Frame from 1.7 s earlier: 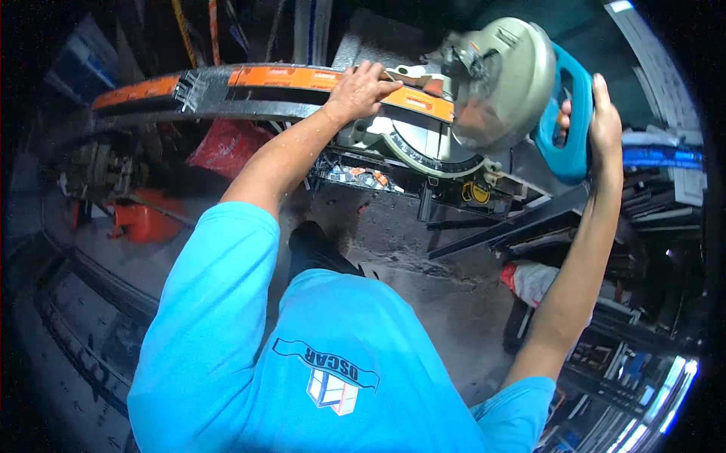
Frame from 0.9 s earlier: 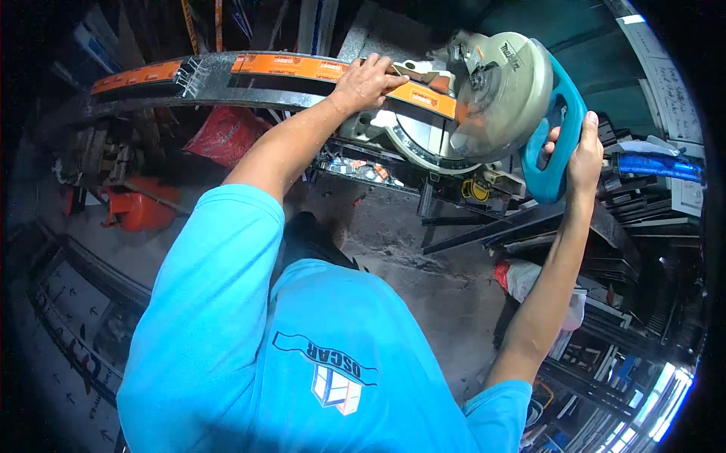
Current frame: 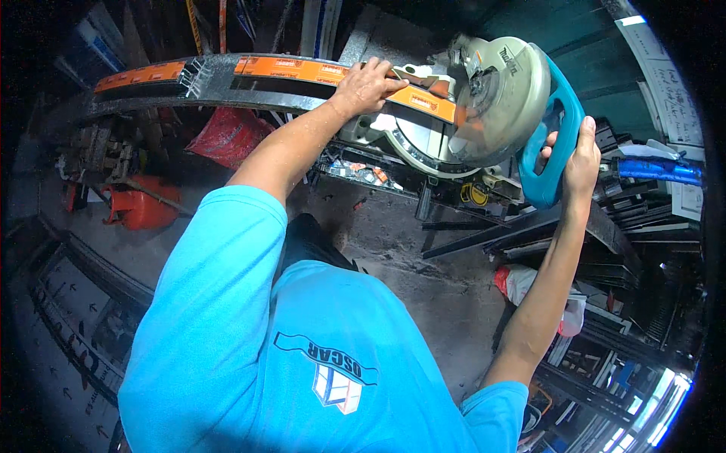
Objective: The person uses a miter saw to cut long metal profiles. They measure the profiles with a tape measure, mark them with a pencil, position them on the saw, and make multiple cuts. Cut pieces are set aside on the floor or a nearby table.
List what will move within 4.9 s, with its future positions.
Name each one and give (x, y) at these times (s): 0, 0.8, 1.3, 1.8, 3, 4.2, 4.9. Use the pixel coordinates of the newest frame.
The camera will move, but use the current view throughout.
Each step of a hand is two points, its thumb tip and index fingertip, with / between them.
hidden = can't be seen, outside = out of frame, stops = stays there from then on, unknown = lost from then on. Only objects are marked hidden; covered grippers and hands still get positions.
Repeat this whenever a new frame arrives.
miter saw head with teal handle: (514, 109) (513, 109) (512, 110) (512, 110) (552, 95) (584, 90) (584, 90)
dark metal profile with orange film: (345, 82) (345, 81) (345, 81) (347, 81) (345, 85) (359, 146) (410, 195)
left hand: (385, 94)/(407, 81) (386, 94)/(405, 83) (383, 95)/(407, 82) (385, 96)/(407, 82) (379, 95)/(400, 83) (367, 137)/(362, 118) (422, 168)/(414, 162)
right hand: (591, 118)/(558, 129) (591, 119)/(557, 132) (590, 122)/(556, 135) (586, 124)/(554, 135) (608, 54)/(578, 70) (490, 137)/(518, 122) (512, 112)/(561, 71)

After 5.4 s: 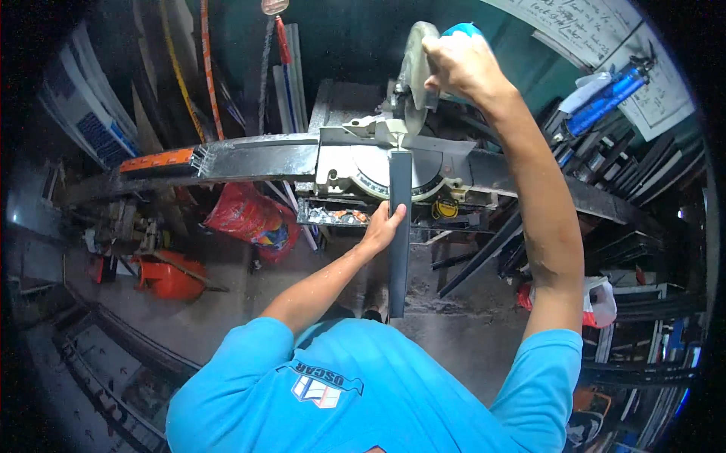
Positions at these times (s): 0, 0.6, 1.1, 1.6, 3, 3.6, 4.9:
miter saw head with teal handle: (431, 68) (443, 71) (448, 73) (450, 85) (447, 97) (445, 97) (440, 99)
left hand: (402, 203)/(398, 206) (418, 210)/(412, 215) (417, 206)/(409, 211) stops
right hand: (429, 75)/(436, 54) (448, 57)/(483, 19) (440, 60)/(448, 55) (438, 72)/(462, 45) (436, 84)/(469, 57) (436, 86)/(470, 59) (429, 96)/(471, 58)

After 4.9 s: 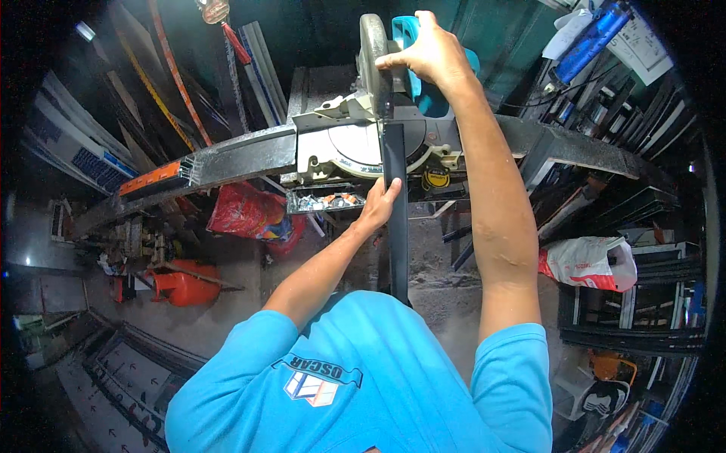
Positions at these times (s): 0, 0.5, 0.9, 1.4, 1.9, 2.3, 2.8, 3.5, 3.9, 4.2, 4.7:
miter saw head with teal handle: (394, 65) (393, 63) (392, 53) (387, 36) (391, 33) (373, 44) (378, 41) (378, 41) (378, 41) (378, 41) (376, 35)
dark metal profile with orange film: (397, 212) (397, 211) (396, 212) (388, 210) (345, 207) (324, 210) (344, 231) (387, 211) (377, 217) (381, 216) (394, 222)
left hand: (397, 178)/(395, 185) (396, 178)/(395, 186) (396, 178)/(395, 186) (386, 182)/(385, 188) (340, 185)/(335, 189) (326, 186)/(322, 193) (270, 209)/(299, 214) (388, 243)/(380, 200) (377, 194)/(382, 192) (377, 185)/(382, 192) (390, 184)/(392, 200)
right hand: (381, 64)/(421, 15) (379, 62)/(420, 16) (378, 43)/(416, 7) (379, 21)/(403, 18) (386, 16)/outside (402, 66)/(384, 10) (449, 282)/(451, 264) (366, 219)/(387, 201) (392, 151)/(391, 118) (377, 98)/(370, 36) (378, 26)/(376, 0)

